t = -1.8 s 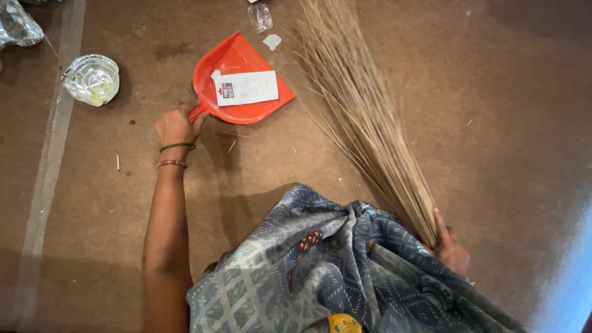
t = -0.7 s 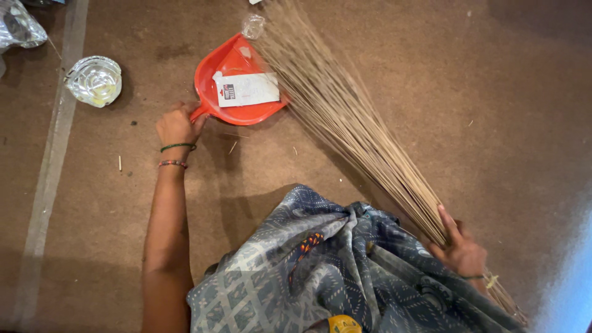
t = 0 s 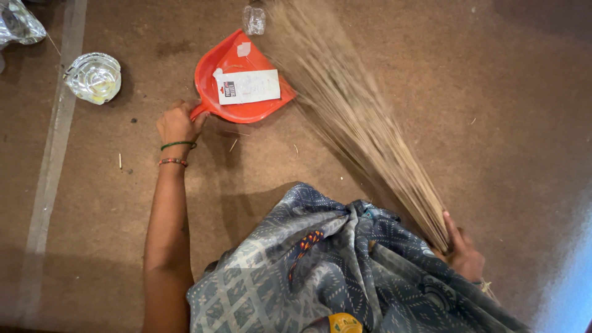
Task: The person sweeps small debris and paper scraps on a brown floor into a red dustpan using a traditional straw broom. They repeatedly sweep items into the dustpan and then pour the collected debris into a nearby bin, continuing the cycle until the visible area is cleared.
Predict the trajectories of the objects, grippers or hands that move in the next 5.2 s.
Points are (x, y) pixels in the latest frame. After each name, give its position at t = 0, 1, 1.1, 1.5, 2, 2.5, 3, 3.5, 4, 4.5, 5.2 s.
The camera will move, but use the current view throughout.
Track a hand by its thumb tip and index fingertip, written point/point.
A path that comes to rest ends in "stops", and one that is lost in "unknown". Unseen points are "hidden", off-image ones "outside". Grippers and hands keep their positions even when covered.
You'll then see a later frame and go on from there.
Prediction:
straw broom: (365, 130) (382, 119) (371, 128) (378, 129) (352, 133) (379, 119) (381, 123) (357, 130) (360, 127) (381, 123) (402, 111)
right hand: (429, 249)/(447, 213) (421, 239)/(442, 209) (417, 244)/(427, 214) (428, 246)/(446, 217) (413, 248)/(426, 219) (413, 236)/(433, 198) (419, 240)/(444, 209) (416, 250)/(435, 219) (413, 246)/(424, 218) (414, 241)/(433, 212) (422, 225)/(449, 187)

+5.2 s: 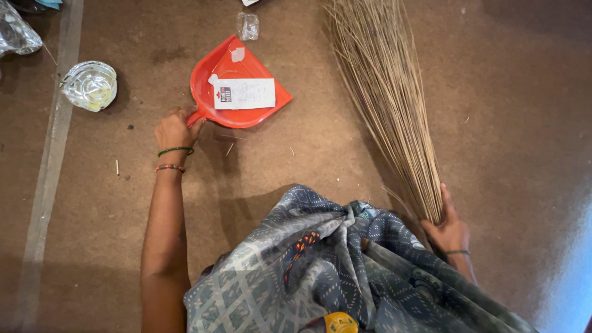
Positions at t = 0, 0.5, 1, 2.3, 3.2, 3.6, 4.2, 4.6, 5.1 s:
red dustpan: (237, 85) (237, 85) (237, 84) (236, 93) (228, 148) (236, 164) (245, 152) (249, 148) (249, 150)
straw broom: (396, 111) (344, 128) (338, 133) (342, 132) (352, 135) (326, 146) (334, 143) (338, 143) (321, 149)
white printed paper card: (244, 93) (244, 93) (244, 93) (244, 93) (255, 149) (262, 163) (268, 151) (267, 147) (267, 147)
small flat white paper scrap: (238, 55) (238, 55) (238, 55) (238, 55) (243, 112) (252, 130) (257, 119) (253, 122) (253, 122)
left hand: (206, 121)/(195, 108) (206, 123)/(196, 109) (206, 122)/(196, 109) (205, 132)/(194, 119) (194, 191)/(186, 178) (205, 204)/(197, 194) (216, 188)/(208, 178) (220, 185)/(212, 174) (222, 184)/(214, 173)
right hand: (421, 224)/(447, 185) (410, 239)/(427, 202) (412, 243)/(419, 208) (408, 246)/(417, 217) (425, 245)/(429, 216) (425, 243)/(419, 217) (425, 236)/(420, 211) (433, 241)/(432, 213) (426, 247)/(424, 221)

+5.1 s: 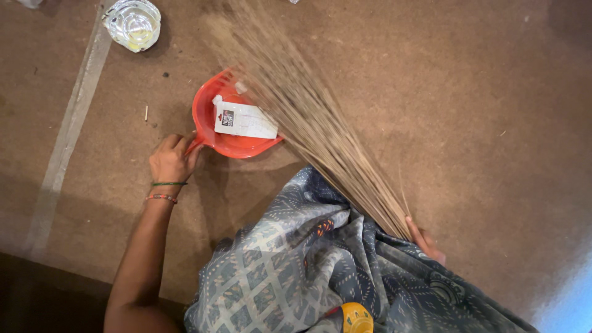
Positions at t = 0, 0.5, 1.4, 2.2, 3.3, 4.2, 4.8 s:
red dustpan: (237, 114) (239, 110) (237, 108) (237, 106) (243, 99) (240, 97) (245, 84)
straw broom: (319, 125) (338, 124) (329, 125) (322, 125) (358, 120) (331, 125) (387, 108)
white printed paper card: (246, 120) (246, 120) (246, 120) (246, 120) (246, 120) (246, 120) (245, 94)
small flat white paper scrap: (240, 87) (240, 87) (240, 87) (240, 87) (240, 87) (240, 87) (239, 63)
thin wooden matchstick: (273, 106) (273, 106) (273, 106) (273, 106) (273, 106) (273, 106) (278, 93)
left hand: (202, 146)/(194, 133) (203, 145)/(194, 133) (199, 142)/(193, 130) (200, 139)/(193, 126) (206, 135)/(197, 123) (203, 133)/(196, 121) (204, 120)/(196, 106)
right hand: (406, 247)/(410, 221) (406, 248)/(410, 220) (399, 253)/(404, 225) (407, 254)/(412, 225) (401, 246)/(414, 217) (390, 241)/(399, 215) (393, 242)/(410, 220)

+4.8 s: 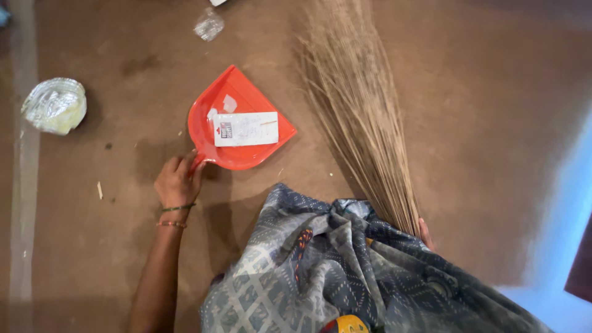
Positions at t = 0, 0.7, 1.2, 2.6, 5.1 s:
red dustpan: (236, 121) (270, 90) (335, 94) outside hidden
straw broom: (365, 116) (397, 146) (427, 158) (486, 241) (455, 239)
white printed paper card: (246, 129) (272, 95) (342, 103) outside hidden
small flat white paper scrap: (229, 104) (266, 64) (350, 72) outside hidden
thin wooden matchstick: (268, 123) (300, 104) (351, 119) hidden hidden
left hand: (204, 162)/(195, 151) (219, 115)/(217, 98) (278, 94)/(282, 78) (588, 153)/outside unknown
right hand: (404, 237)/(414, 212) (386, 272)/(411, 252) (378, 256)/(410, 242) (458, 276)/(494, 268) (433, 280)/(460, 267)

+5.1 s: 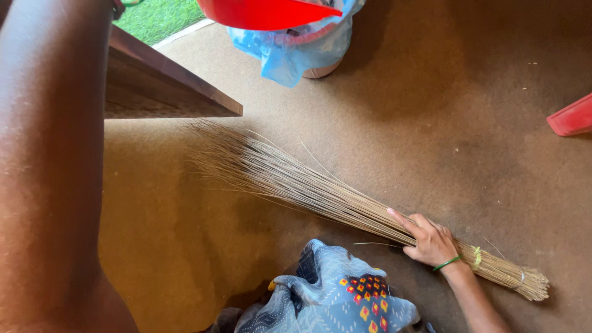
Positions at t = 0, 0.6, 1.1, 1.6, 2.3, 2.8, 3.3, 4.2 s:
red dustpan: hidden (230, 32) (227, 105) (111, 214) outside outside outside outside
straw broom: (352, 205) (348, 202) (342, 197) (243, 184) (153, 253) (122, 246) (103, 252) (102, 278)
right hand: (409, 247)/(390, 207) (412, 241)/(388, 202) (405, 239)/(384, 201) (362, 239)/(350, 204) (282, 274)/(244, 249) (207, 226)/(152, 220) (182, 231)/(126, 228) (170, 243)/(120, 239)

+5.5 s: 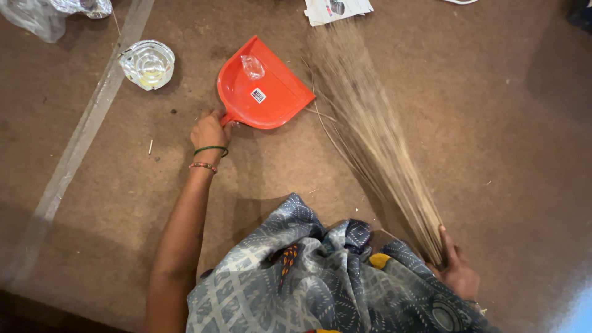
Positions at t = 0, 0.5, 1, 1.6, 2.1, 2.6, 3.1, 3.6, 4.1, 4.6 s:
red dustpan: (262, 86) (263, 87) (261, 88) (260, 90) (259, 90) (261, 89) (263, 88) (260, 88) (256, 85) (240, 112)
straw broom: (381, 143) (388, 140) (377, 150) (371, 143) (367, 148) (373, 138) (382, 133) (384, 119) (352, 118) (348, 123)
clear plastic wrapper: (253, 67) (253, 67) (253, 67) (253, 67) (253, 67) (253, 67) (253, 67) (253, 67) (253, 67) (230, 94)
left hand: (233, 124)/(224, 111) (233, 123)/(223, 112) (233, 124)/(223, 112) (233, 125)/(224, 113) (234, 126)/(225, 114) (234, 126)/(224, 114) (235, 124)/(225, 112) (233, 124)/(223, 112) (233, 122)/(224, 110) (219, 156)/(209, 146)
right hand: (426, 265)/(446, 229) (433, 261)/(454, 224) (439, 263)/(457, 227) (440, 261)/(453, 224) (433, 256)/(446, 218) (427, 254)/(443, 215) (428, 250)/(446, 211) (425, 245)/(447, 208) (421, 241)/(434, 200) (412, 232)/(420, 190)

